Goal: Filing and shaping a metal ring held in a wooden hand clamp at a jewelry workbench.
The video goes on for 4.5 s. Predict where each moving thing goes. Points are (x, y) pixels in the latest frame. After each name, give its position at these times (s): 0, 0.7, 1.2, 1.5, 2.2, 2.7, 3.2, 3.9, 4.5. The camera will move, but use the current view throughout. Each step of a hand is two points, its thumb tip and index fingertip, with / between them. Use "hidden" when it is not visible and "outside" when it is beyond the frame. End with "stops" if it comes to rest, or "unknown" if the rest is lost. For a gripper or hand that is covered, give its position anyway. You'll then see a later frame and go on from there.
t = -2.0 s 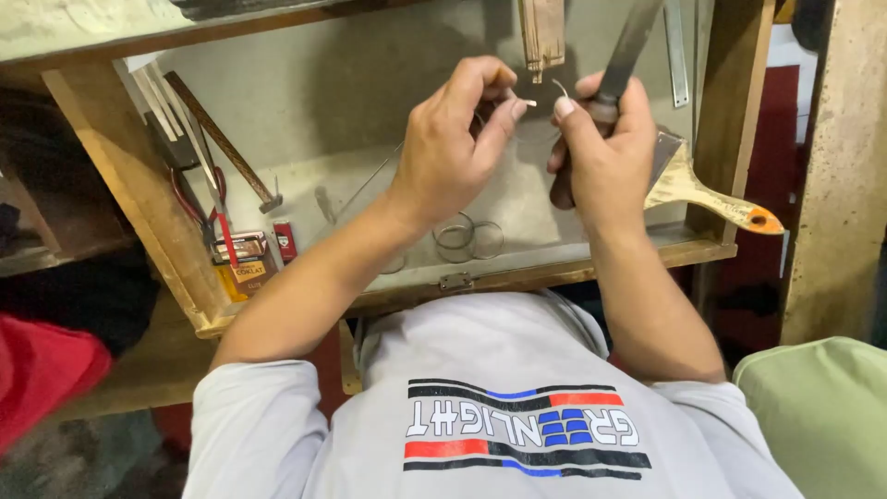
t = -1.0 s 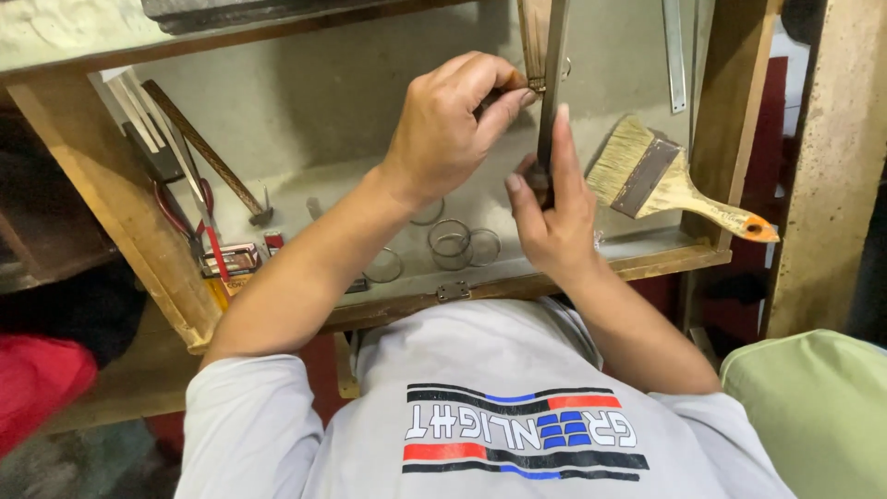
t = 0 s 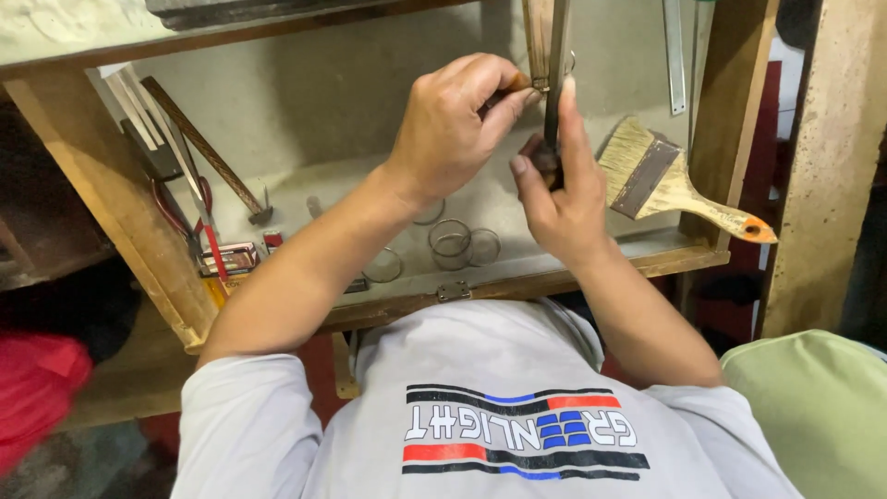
flat metal file with dark handle: (557, 55) (674, 101) (551, 128) (556, 59) (550, 125) (714, 159) (696, 162) (659, 89) (567, 108)
large open metal ring: (550, 75) (550, 77) (551, 75) (552, 76) (549, 76) (589, 177) (584, 232) (546, 156) (543, 83)
left hand: (527, 91)/(512, 95) (535, 95)/(512, 100) (532, 92)/(511, 98) (525, 91)/(511, 97) (530, 93)/(513, 97) (546, 166)/(545, 171) (560, 225)/(562, 232) (525, 138)/(519, 146) (526, 96)/(514, 98)
right hand: (522, 157)/(573, 93) (588, 177)/(692, 128) (524, 229)/(562, 182) (524, 150)/(574, 89) (523, 223)/(560, 175) (611, 237)/(642, 202) (581, 251)/(611, 224) (583, 139)/(601, 145) (530, 193)/(573, 142)

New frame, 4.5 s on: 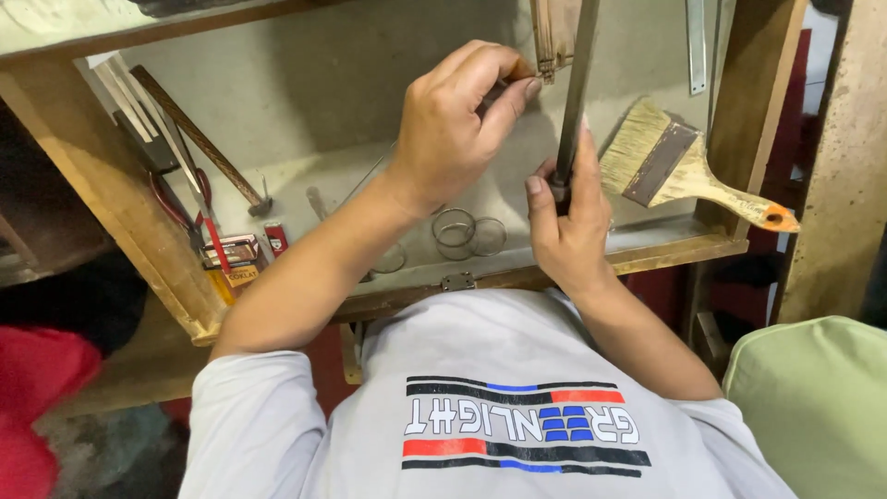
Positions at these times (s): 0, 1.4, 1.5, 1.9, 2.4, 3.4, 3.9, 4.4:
flat metal file with dark handle: (577, 91) (560, 120) (561, 101) (561, 111) (560, 102) (648, 123) (672, 128) (646, 58)
large open metal ring: (550, 65) (555, 64) (553, 66) (547, 69) (549, 70) (571, 170) (583, 212) (562, 87)
left hand: (532, 80)/(518, 82) (540, 74)/(519, 83) (541, 76)/(517, 84) (539, 77)/(515, 87) (538, 75)/(514, 86) (545, 170)/(548, 175) (563, 202)/(558, 208) (537, 96)/(528, 100)
right hand: (537, 182)/(583, 128) (553, 230)/(568, 186) (551, 202)/(570, 156) (553, 214)/(568, 169) (552, 198)/(570, 154) (616, 200)/(605, 164) (632, 216)/(608, 189) (590, 84)/(614, 86)

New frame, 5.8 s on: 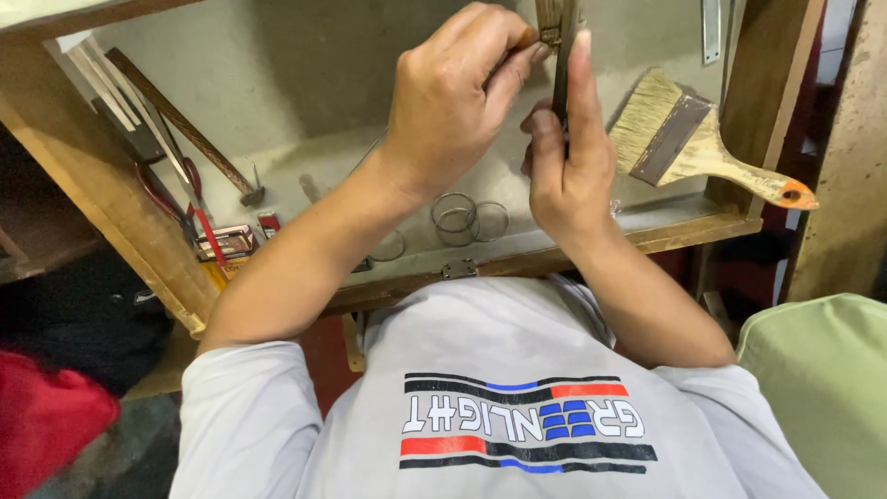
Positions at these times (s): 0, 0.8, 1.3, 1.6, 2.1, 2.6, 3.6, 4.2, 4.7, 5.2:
flat metal file with dark handle: (565, 49) (723, 113) (719, 124) (745, 119) (647, 35) (580, 90) (565, 102) (564, 77) (565, 77) (567, 54)
large open metal ring: (552, 39) (602, 172) (598, 203) (609, 177) (561, 40) (560, 43) (553, 37) stops
left hand: (532, 44)/(518, 56) (572, 161)/(570, 169) (581, 197)/(580, 207) (571, 158)/(562, 166) (531, 50)/(522, 59) (535, 54)/(518, 61) (535, 45)/(521, 59) stops
right hand: (551, 118)/(585, 50) (647, 192)/(655, 143) (636, 213)/(625, 183) (682, 198)/(659, 164) (604, 59)/(613, 32) (557, 180)/(596, 125) (550, 200)/(578, 151) (547, 169)/(576, 115) (549, 172)/(578, 117) (556, 127)/(589, 63)

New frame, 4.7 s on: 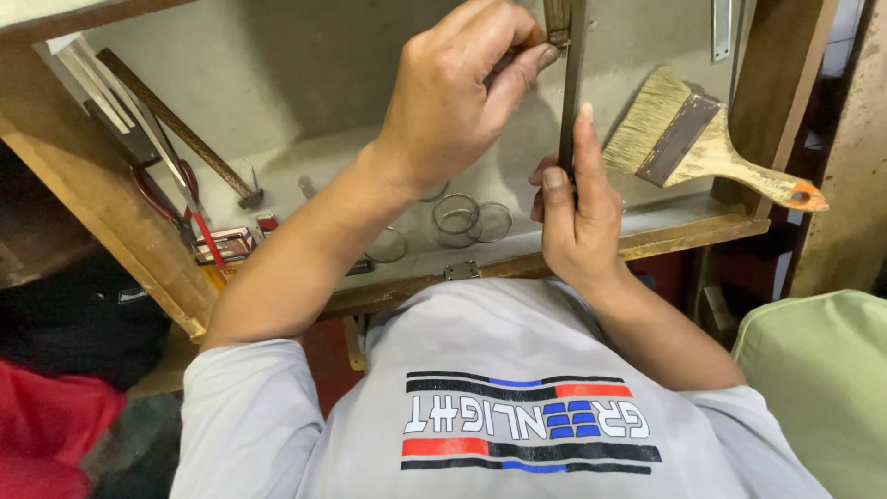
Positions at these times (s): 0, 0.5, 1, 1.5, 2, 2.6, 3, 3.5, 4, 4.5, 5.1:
flat metal file with dark handle: (572, 78) (576, 55) (751, 97) (698, 132) (665, 145) (635, 145) (653, 146) (637, 56) (602, 81) (570, 103) (573, 68)
large open metal ring: (557, 39) (560, 40) (589, 173) (593, 224) (573, 241) (631, 225) (579, 244) (551, 99) (572, 44) (581, 42) (568, 37)
left hand: (544, 46)/(522, 59) (540, 48)/(525, 57) (558, 151)/(550, 155) (575, 214)/(573, 218) (584, 215)/(578, 220) (592, 218)/(573, 230) (590, 223)/(582, 221) (532, 87)/(534, 88) (537, 60)/(538, 52) (542, 57)/(536, 64) (540, 54)/(535, 66)
right hand: (555, 174)/(587, 120) (563, 130)/(599, 64) (667, 171)/(652, 145) (623, 227)/(601, 208) (604, 229)/(576, 230) (600, 235)/(589, 260) (600, 235)/(597, 277) (586, 90)/(585, 114) (574, 170)/(621, 109) (553, 206)/(583, 154) (557, 166)/(586, 108)

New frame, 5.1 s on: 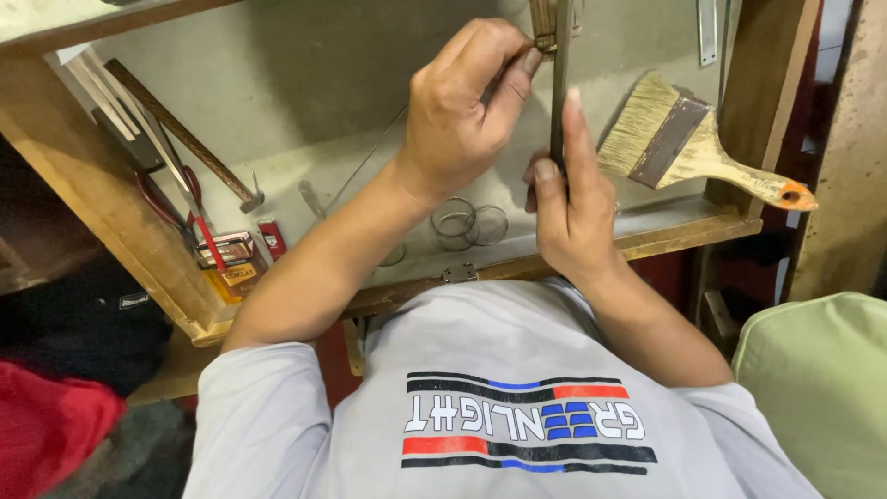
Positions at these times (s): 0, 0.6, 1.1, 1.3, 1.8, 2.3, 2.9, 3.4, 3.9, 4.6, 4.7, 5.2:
flat metal file with dark handle: (561, 69) (560, 79) (562, 57) (563, 68) (561, 79) (764, 56) (764, 123) (787, 167) (722, 132) (733, 137) stops
large open metal ring: (553, 37) (550, 38) (552, 35) (553, 37) (553, 38) (545, 56) (596, 213) (599, 231) (576, 255) stops
left hand: (527, 55)/(522, 66) (527, 53)/(523, 64) (526, 55)/(520, 65) (527, 55)/(523, 65) (528, 53)/(521, 67) (533, 67)/(528, 71) (563, 207)/(578, 212) (567, 253)/(565, 248) (558, 274)/(573, 265) (559, 278)/(577, 273) stops
right hand: (548, 165)/(574, 107) (547, 180)/(574, 127) (552, 150)/(578, 87) (552, 166)/(578, 111) (549, 181)/(573, 128) (705, 102)/(739, 28) (668, 195)/(684, 157) (656, 257)/(653, 210) (609, 256)/(613, 255) stops

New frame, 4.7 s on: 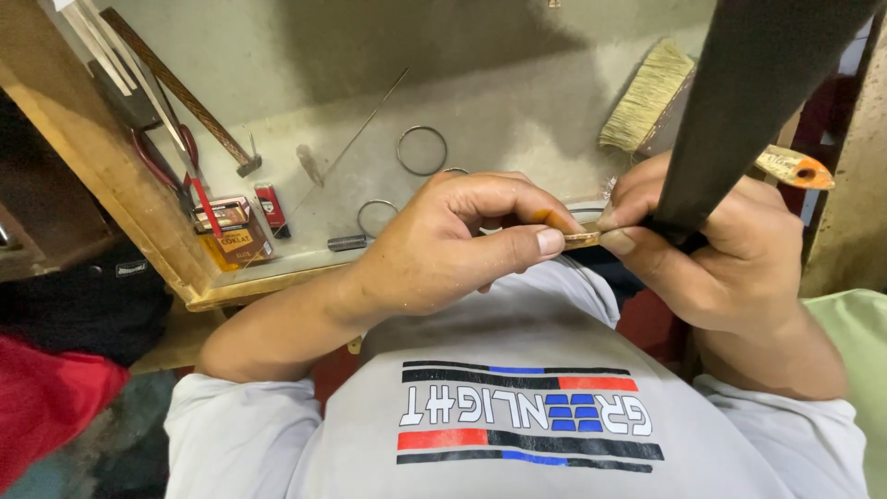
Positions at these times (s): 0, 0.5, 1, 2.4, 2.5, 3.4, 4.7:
flat metal file with dark handle: (751, 90) (748, 92) (713, 95) (698, 105) (703, 108) (738, 131) (739, 108)
large open metal ring: (579, 225) (578, 223) (575, 221) (556, 216) (559, 216) (566, 217) (568, 220)
left hand: (557, 238)/(576, 234) (558, 239)/(576, 234) (553, 230)/(573, 228) (528, 205)/(544, 214) (532, 204)/(545, 213) (537, 204)/(553, 205) (542, 211)/(561, 213)
right hand: (606, 224)/(617, 222) (606, 217)/(612, 224) (601, 211)/(607, 218) (581, 189)/(575, 179) (583, 195)/(579, 179) (586, 189)/(588, 179) (587, 196)/(585, 184)

